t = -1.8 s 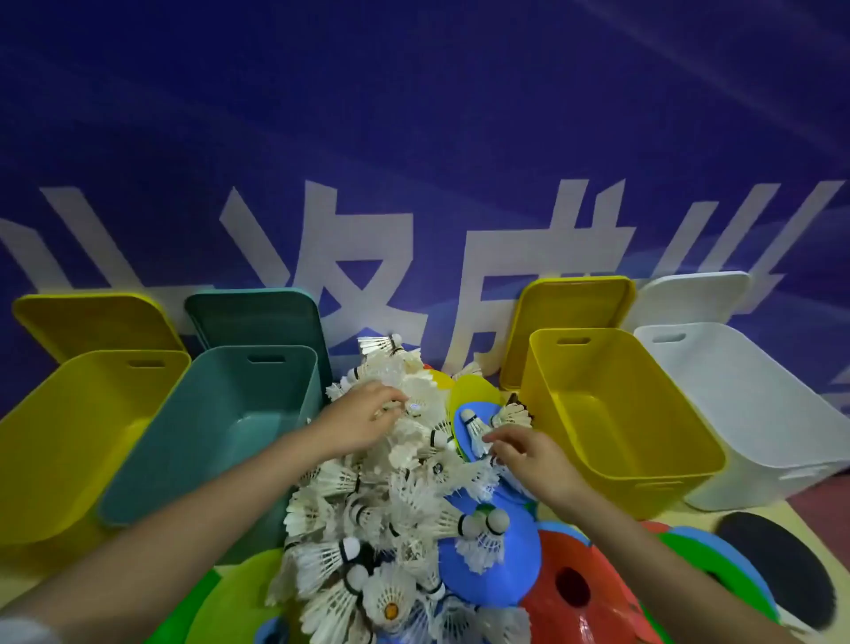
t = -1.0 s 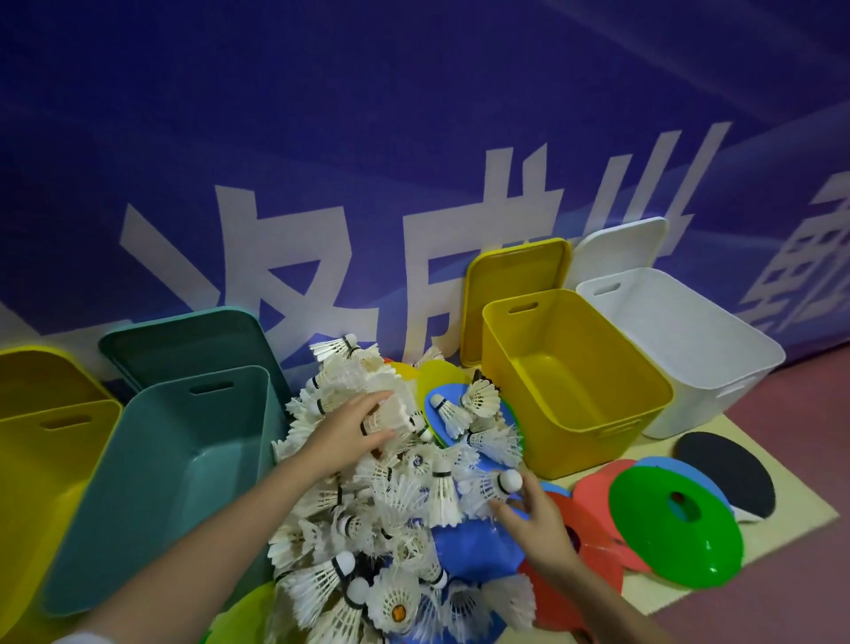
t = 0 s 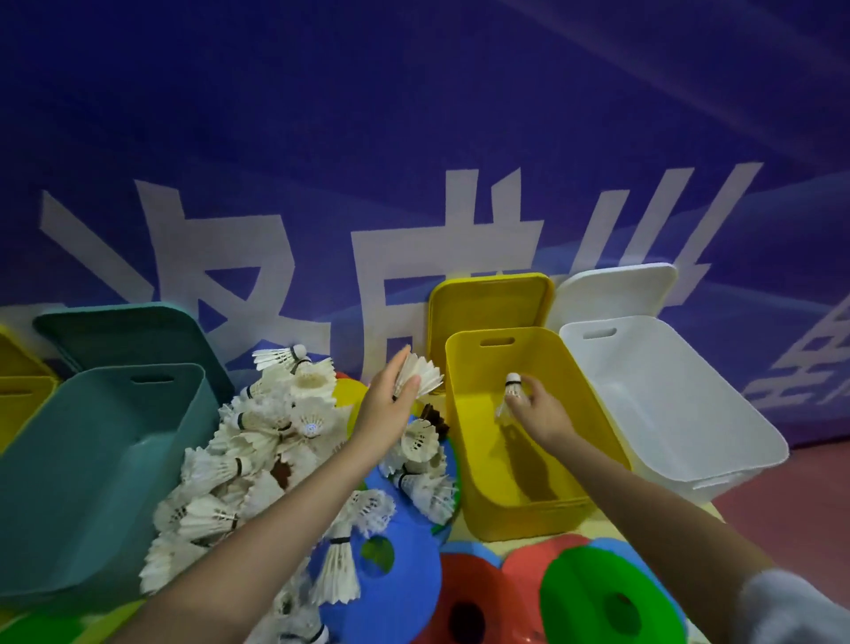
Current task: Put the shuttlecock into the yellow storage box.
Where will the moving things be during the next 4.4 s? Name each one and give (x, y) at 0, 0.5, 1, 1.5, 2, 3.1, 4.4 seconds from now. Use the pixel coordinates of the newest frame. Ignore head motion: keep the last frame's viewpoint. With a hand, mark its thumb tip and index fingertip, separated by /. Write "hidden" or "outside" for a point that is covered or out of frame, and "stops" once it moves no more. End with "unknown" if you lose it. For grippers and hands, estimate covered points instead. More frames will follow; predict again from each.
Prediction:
white shuttlecock: (511, 394) (487, 451) (493, 461) stops
white shuttlecock: (418, 374) (434, 398) (513, 381) (507, 406) (490, 414) (472, 424) (472, 424)
white shuttlecock: (418, 441) (418, 441) (418, 441) (418, 441) (418, 441) (408, 439) (526, 425)
white shuttlecock: hidden hidden hidden hidden hidden (322, 414) (407, 426)
left hand: (417, 375)/(409, 346) (427, 397)/(417, 368) (511, 381)/(498, 355) (506, 406)/(495, 387) (493, 407)/(473, 393) (327, 434)/(332, 384) (414, 407)/(408, 394)
right hand: (507, 390)/(518, 376) (480, 445)/(483, 422) (581, 390)/(583, 364) (580, 393)/(578, 367) (583, 388)/(581, 365) (400, 458)/(402, 414) (518, 419)/(532, 420)

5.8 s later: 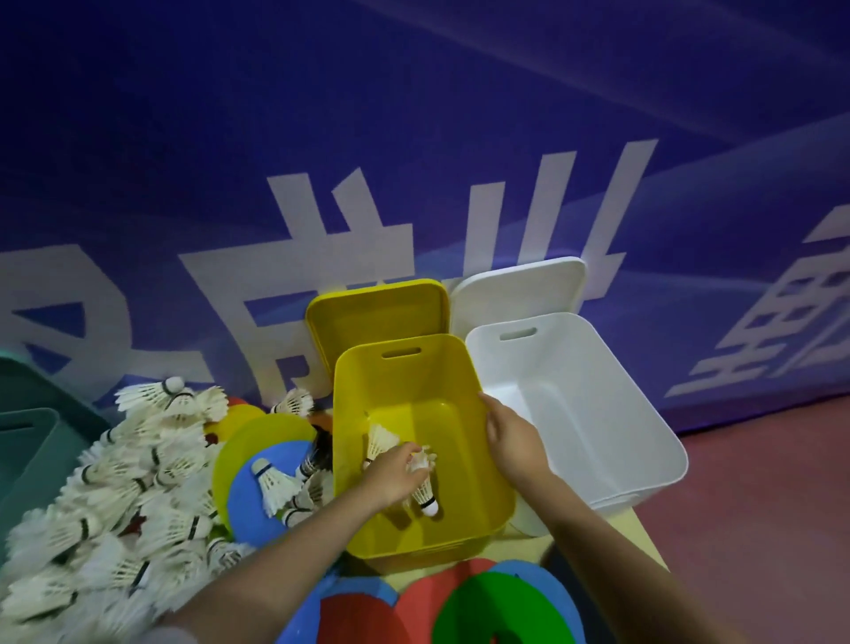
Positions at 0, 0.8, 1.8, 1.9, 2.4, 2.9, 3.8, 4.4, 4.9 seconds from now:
white shuttlecock: (231, 567) (231, 567) (227, 550) (231, 542) (240, 474) (413, 432) (451, 453) stops
white shuttlecock: hidden hidden (183, 498) (185, 497) (166, 482) (299, 442) (389, 412) (429, 417) (429, 417)
left hand: (427, 465)/(420, 445) (274, 433)/(289, 417) (166, 540)/(172, 473) (167, 536)/(176, 474) (145, 499)/(137, 451) (278, 444)/(270, 411) (386, 405)/(372, 377) (410, 412)/(379, 405) (288, 426)/(295, 403)
right hand: (487, 414)/(481, 389) (402, 410)/(406, 385) (201, 554)/(247, 520) (207, 547)/(250, 514) (241, 480)/(252, 450) (408, 427)/(427, 423) (457, 398)/(464, 365) (486, 410)/(479, 374) (391, 423)/(399, 396)

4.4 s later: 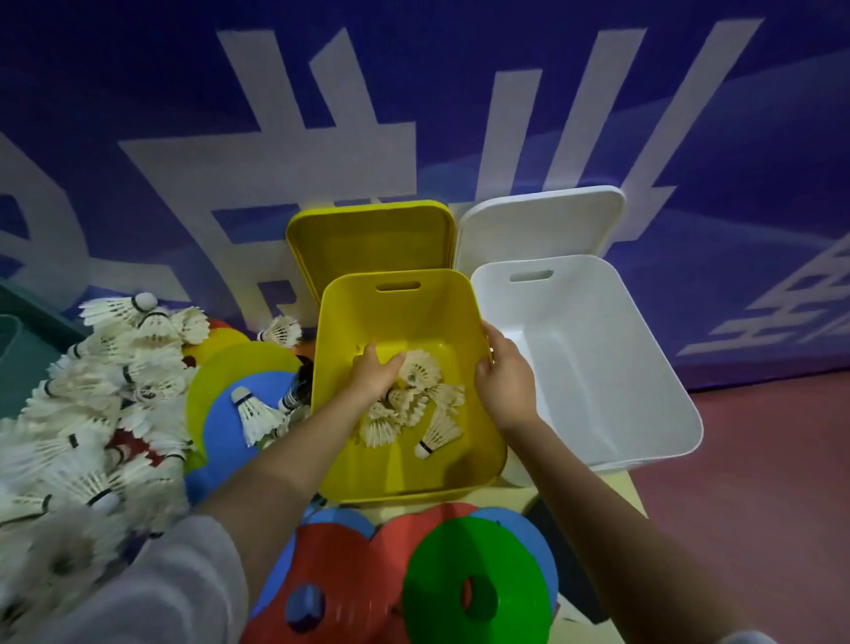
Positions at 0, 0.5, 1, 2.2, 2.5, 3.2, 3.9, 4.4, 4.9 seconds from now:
white shuttlecock: (146, 567) (146, 567) (137, 571) (158, 520) (304, 438) (378, 447) stops
white shuttlecock: hidden hidden (27, 528) (49, 482) (176, 428) (326, 393) (405, 376) (399, 364) (358, 390)
left hand: (403, 351)/(372, 340) (259, 359)/(269, 334) (35, 532)/(58, 495) (80, 493)/(62, 418) (193, 436)/(198, 370) (346, 402)/(318, 350) (423, 380)/(388, 344) (405, 368)/(376, 336) (245, 372)/(251, 342)
right hand: (486, 358)/(483, 319) (377, 365)/(388, 336) (125, 558)/(166, 513) (178, 502)/(189, 469) (331, 414)/(336, 389) (402, 411)/(405, 384) (487, 362)/(483, 332) (488, 359)/(484, 334) (385, 370)/(390, 342)

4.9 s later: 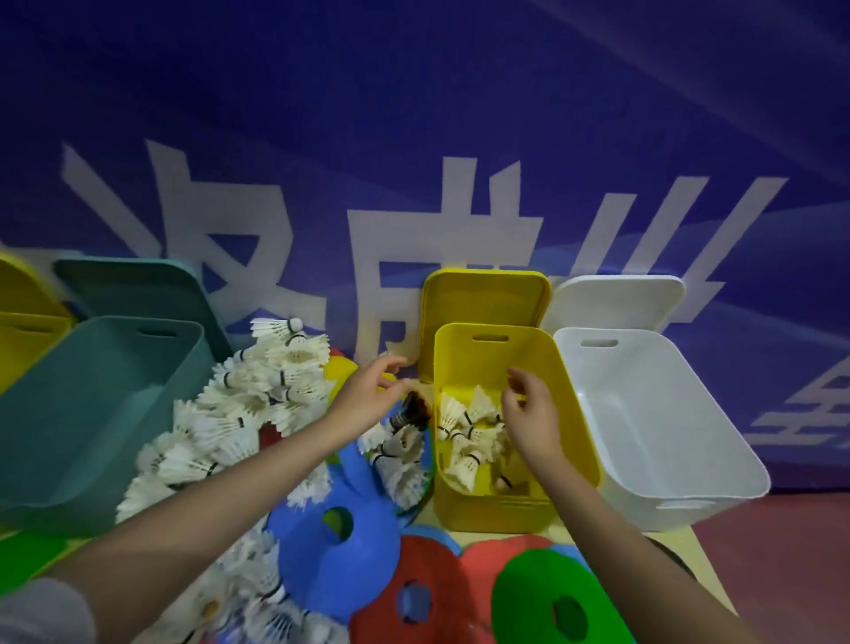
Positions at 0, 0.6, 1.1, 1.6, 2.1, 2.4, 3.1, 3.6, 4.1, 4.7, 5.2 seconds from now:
white shuttlecock: hidden (303, 454) (320, 415) (318, 386) (339, 361) (437, 370) (464, 457) (475, 463) (475, 463) hidden hidden
white shuttlecock: hidden (183, 440) (209, 429) (189, 399) (233, 389) (320, 387) (416, 418) (476, 407) (484, 411) (473, 414) hidden
left hand: (407, 377)/(407, 357) (192, 443)/(200, 420) (214, 441)/(214, 408) (194, 407)/(190, 375) (237, 395)/(235, 373) (321, 389)/(317, 371) (411, 423)/(400, 409) (470, 405)/(451, 388) (483, 409)/(460, 397) (431, 399)/(437, 381) (242, 425)/(257, 404)
right hand: (506, 391)/(507, 371) (285, 459)/(315, 439) (298, 430)/(342, 403) (319, 405)/(337, 395) (335, 375)/(346, 360) (438, 379)/(440, 378) (483, 460)/(480, 449) (551, 394)/(562, 367) (574, 411)/(575, 387) (544, 395)/(540, 376) (326, 433)/(335, 418)

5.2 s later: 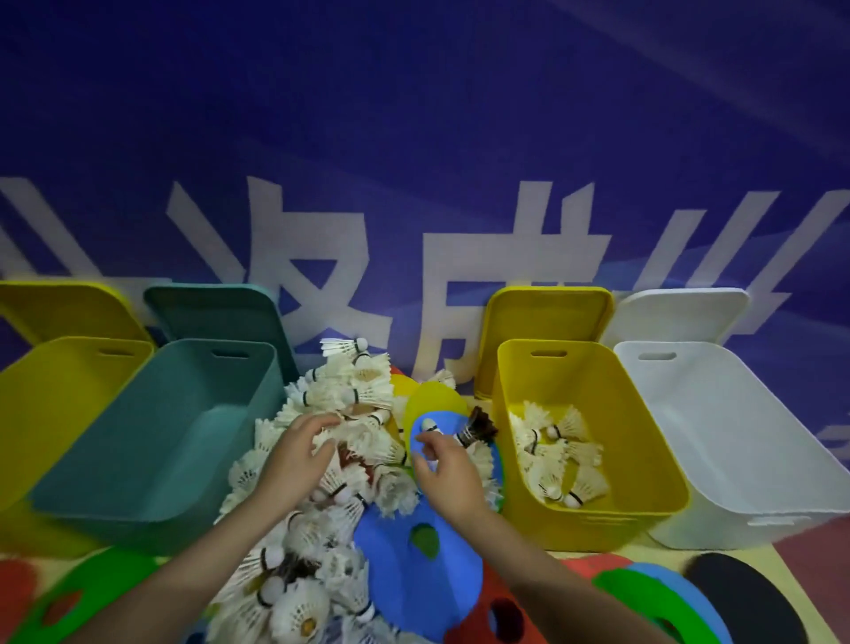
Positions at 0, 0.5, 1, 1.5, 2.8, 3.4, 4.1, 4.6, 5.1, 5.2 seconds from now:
white shuttlecock: (394, 490) (388, 491) (415, 478) (487, 433) hidden hidden hidden hidden hidden hidden
white shuttlecock: hidden (324, 461) (330, 451) (389, 433) (558, 420) (560, 448) hidden hidden hidden hidden
white shuttlecock: hidden hidden hidden hidden hidden hidden (376, 493) (376, 493) (388, 482) (388, 478)
left hand: (331, 441)/(344, 421) (333, 465)/(321, 432) (336, 461)/(339, 435) (389, 425)/(387, 401) (556, 411)/(539, 388) (579, 454)/(546, 433) (420, 405)/(428, 393) (303, 488)/(310, 474) (298, 551)/(317, 495) (302, 556)/(326, 495)
right hand: (413, 449)/(416, 434) (369, 497)/(402, 472) (417, 483)/(435, 464) (489, 438)/(500, 416) (621, 407)/(621, 386) (648, 418)/(643, 398) (526, 407)/(525, 382) (377, 475)/(382, 461) (365, 489)/(383, 478) (371, 489)/(388, 467)

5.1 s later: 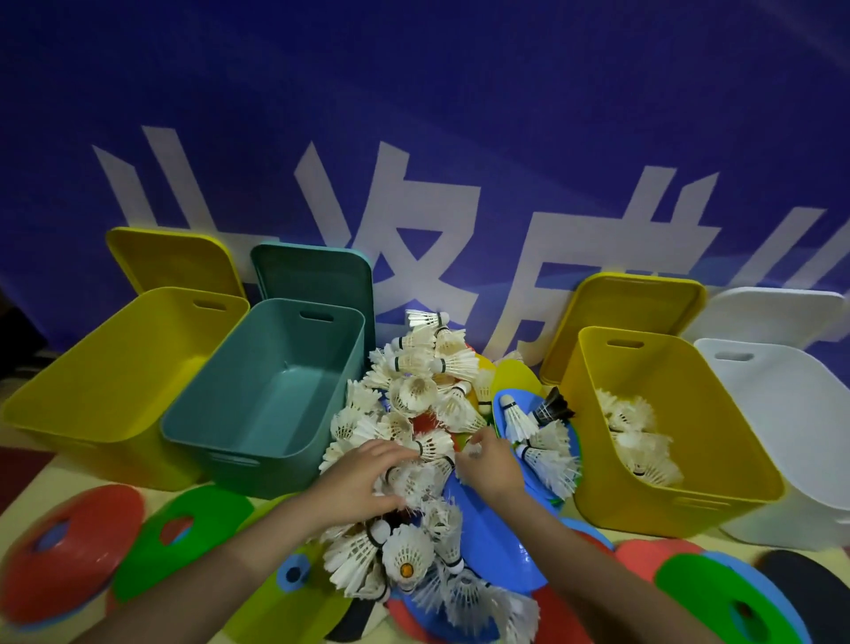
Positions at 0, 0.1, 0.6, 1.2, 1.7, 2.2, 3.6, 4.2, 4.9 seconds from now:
white shuttlecock: (471, 449) (472, 445) (484, 448) (528, 398) (521, 425) (490, 433) hidden hidden hidden
white shuttlecock: hidden hidden hidden hidden (406, 468) (379, 448) (661, 411) (661, 462) hidden
left hand: (408, 498)/(423, 450) (411, 503)/(430, 451) (415, 453)/(430, 445) (429, 409)/(435, 404) (425, 473)/(429, 447) (392, 464)/(384, 441) (669, 406)/(655, 398) (688, 476)/(658, 460) (573, 402)/(575, 399)
right hand: (458, 451)/(471, 443) (464, 452)/(476, 434) (477, 446)/(488, 427) (530, 401)/(532, 383) (526, 429)/(528, 410) (495, 436)/(494, 417) (739, 407)/(734, 388) (744, 420)/(730, 405) (678, 404)/(685, 387)

